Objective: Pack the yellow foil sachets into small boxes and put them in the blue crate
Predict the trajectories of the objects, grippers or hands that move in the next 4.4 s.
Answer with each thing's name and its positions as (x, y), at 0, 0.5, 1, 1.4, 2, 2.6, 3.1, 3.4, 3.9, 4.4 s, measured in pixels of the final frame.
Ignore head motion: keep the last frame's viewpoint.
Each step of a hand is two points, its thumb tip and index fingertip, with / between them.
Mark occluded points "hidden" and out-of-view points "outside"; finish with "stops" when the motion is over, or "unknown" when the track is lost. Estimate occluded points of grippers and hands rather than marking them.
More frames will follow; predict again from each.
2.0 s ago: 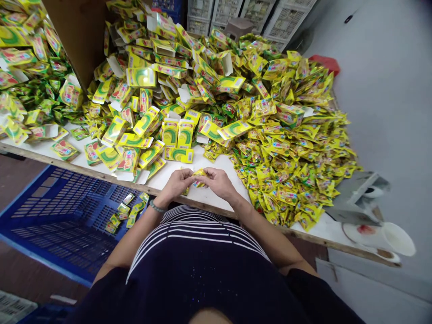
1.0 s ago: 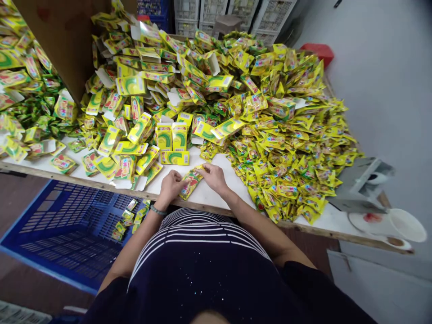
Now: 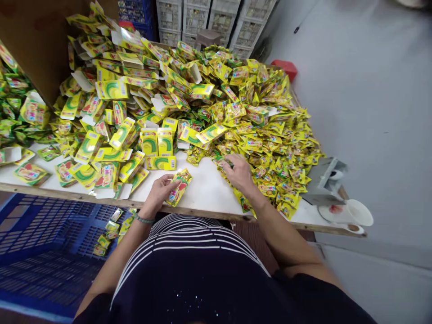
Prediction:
green foil sachet: (223, 161) (190, 180) (188, 183) (184, 180) (176, 186) hidden hidden hidden hidden hidden
left hand: (183, 180)/(179, 179) (182, 186)/(179, 182) (184, 188)/(182, 182) (185, 189)/(182, 181) (182, 192)/(180, 183) (170, 180)/(161, 171) (167, 181)/(158, 174) (169, 183)/(161, 176) (170, 183)/(163, 177) (166, 179)/(161, 174)
right hand: (222, 163)/(220, 164) (195, 175)/(191, 177) (187, 182)/(190, 184) (184, 178)/(183, 167) (182, 184)/(178, 172) (173, 181)/(173, 176) (172, 182)/(169, 183) (172, 181)/(172, 180) (174, 188)/(169, 181) (171, 189)/(172, 179)

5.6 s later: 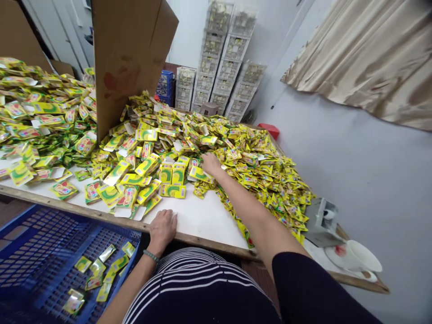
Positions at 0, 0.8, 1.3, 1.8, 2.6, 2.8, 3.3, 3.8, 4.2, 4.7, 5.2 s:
small yellow-green box: hidden (191, 172) (202, 177) (196, 192) (183, 217) (182, 215) (184, 215) (186, 216) (186, 213) (185, 217) (186, 217)
green foil sachet: hidden hidden hidden hidden (191, 185) (194, 188) (193, 201) (192, 204) (191, 201) hidden hidden
yellow foil sachet: hidden hidden hidden hidden hidden hidden hidden hidden (216, 176) (191, 202) (194, 204)
right hand: (204, 164)/(201, 160) (190, 177)/(192, 160) (202, 175)/(204, 176) (201, 186)/(196, 178) (195, 187)/(191, 189) (194, 189)/(195, 194) (196, 204)/(202, 204) (188, 204)/(192, 208) (213, 183)/(207, 182) (192, 198)/(195, 199) (194, 200)/(192, 200)

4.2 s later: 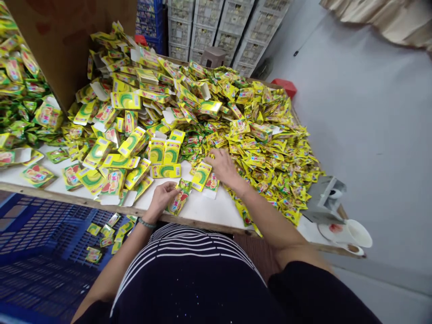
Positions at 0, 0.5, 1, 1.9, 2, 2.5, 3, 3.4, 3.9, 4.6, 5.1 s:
small yellow-green box: (179, 199) (178, 204) (179, 204) (179, 203) (179, 205) (179, 194) (182, 204) (184, 205) (187, 207) (185, 207) hidden
yellow foil sachet: (213, 156) (184, 188) (188, 188) (183, 190) hidden hidden hidden hidden hidden hidden hidden
small yellow-green box: (201, 176) (201, 176) (201, 176) (201, 176) (201, 176) (201, 176) (201, 176) (201, 176) (201, 176) (201, 176) (189, 183)
left hand: (183, 192)/(178, 188) (183, 193)/(178, 189) (184, 194)/(180, 189) (186, 196)/(183, 192) (186, 197)/(182, 192) (180, 197)/(179, 191) (182, 200)/(181, 191) (187, 201)/(181, 193) (189, 203)/(181, 191) (186, 199)/(184, 194) (142, 198)/(142, 199)
right hand: (210, 164)/(203, 162) (185, 185)/(188, 184) (188, 185)/(186, 185) (184, 188)/(178, 184) (184, 189)/(176, 186) (186, 183)/(184, 181) (183, 195)/(184, 190) (188, 195)/(186, 190) (187, 193)/(187, 194) (187, 192)/(182, 194) (191, 187)/(183, 177)

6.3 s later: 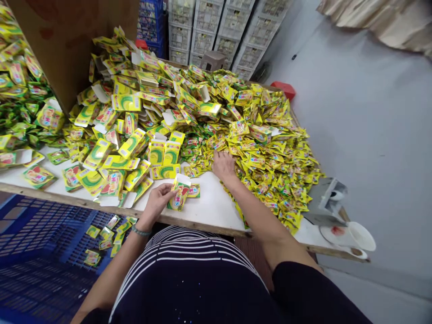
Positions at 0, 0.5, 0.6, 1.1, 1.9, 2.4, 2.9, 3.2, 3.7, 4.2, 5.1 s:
small yellow-green box: (179, 194) (178, 199) (174, 201) (178, 204) (175, 204) (172, 208) (173, 206) (173, 206) (173, 204) stops
yellow foil sachet: (220, 153) (192, 179) (188, 186) (187, 188) (184, 188) (181, 193) (180, 194) hidden hidden hidden hidden
left hand: (180, 192)/(177, 188) (181, 193)/(180, 190) (179, 194)/(179, 192) (183, 195)/(182, 190) (180, 195)/(179, 190) (184, 203)/(183, 191) (182, 199)/(181, 186) (182, 199)/(180, 187) (180, 196)/(177, 188) (174, 191)/(170, 186) (173, 192)/(170, 185)
right hand: (214, 162)/(214, 152) (195, 181)/(189, 174) (190, 186)/(185, 180) (190, 184)/(185, 182) (180, 184)/(188, 184) (179, 184)/(184, 184) (181, 187)/(183, 186) (181, 184)/(183, 187) (176, 187)/(172, 191) (176, 189)/(174, 187) (178, 195)/(173, 191)

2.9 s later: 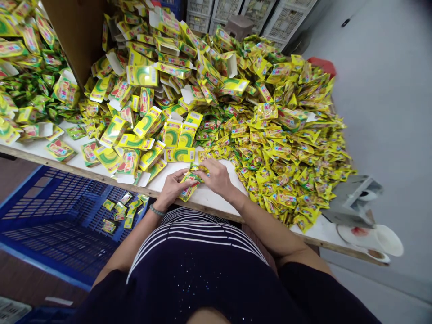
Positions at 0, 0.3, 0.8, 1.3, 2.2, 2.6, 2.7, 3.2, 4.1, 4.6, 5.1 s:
small yellow-green box: (189, 188) (189, 187) (189, 186) (187, 183) (187, 186) (160, 190) (131, 192) hidden hidden hidden hidden
small yellow-green box: (209, 176) (209, 176) hidden hidden hidden (201, 177) (201, 173) (207, 168) (193, 175) (197, 186) (200, 184)
green foil sachet: hidden hidden hidden hidden hidden hidden hidden hidden (212, 143) (208, 175) (205, 174)
left hand: (196, 183)/(195, 170) (196, 182)/(194, 171) (194, 179)/(190, 171) (189, 174)/(184, 169) (188, 175)/(184, 168) (164, 181)/(165, 177) (144, 184)/(144, 180) (196, 175)/(190, 180) (197, 173)/(192, 164) (202, 178)/(199, 173) (203, 175)/(199, 172)
right hand: (196, 171)/(197, 170) (196, 168)/(197, 171) (190, 171)/(185, 174) (191, 172)/(188, 170) (192, 178)/(187, 174) (191, 175)/(185, 171) (201, 165)/(195, 162) (201, 181)/(205, 164) (217, 141)/(215, 141) (212, 168)/(208, 170) (207, 165)/(204, 167)

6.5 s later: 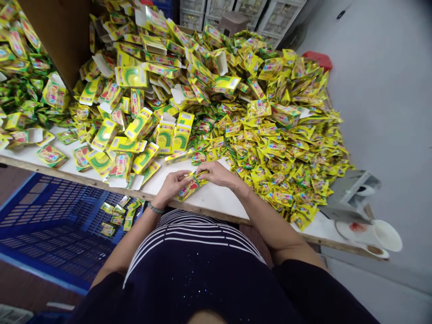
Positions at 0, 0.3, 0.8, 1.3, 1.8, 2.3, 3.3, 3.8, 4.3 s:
left hand: (195, 180)/(193, 175) (195, 182)/(194, 174) (196, 182)/(196, 177) (195, 182)/(194, 174) (194, 184)/(192, 175) (193, 181)/(188, 170) (185, 173)/(179, 167) (188, 177)/(186, 170) (185, 174)/(184, 171)
right hand: (198, 177)/(196, 176) (198, 178)/(190, 169) (199, 180)/(187, 167) (195, 174)/(195, 168) (195, 179)/(197, 165) (189, 174)/(186, 164) (191, 174)/(191, 171) (189, 176)/(190, 175) (190, 178)/(185, 176)

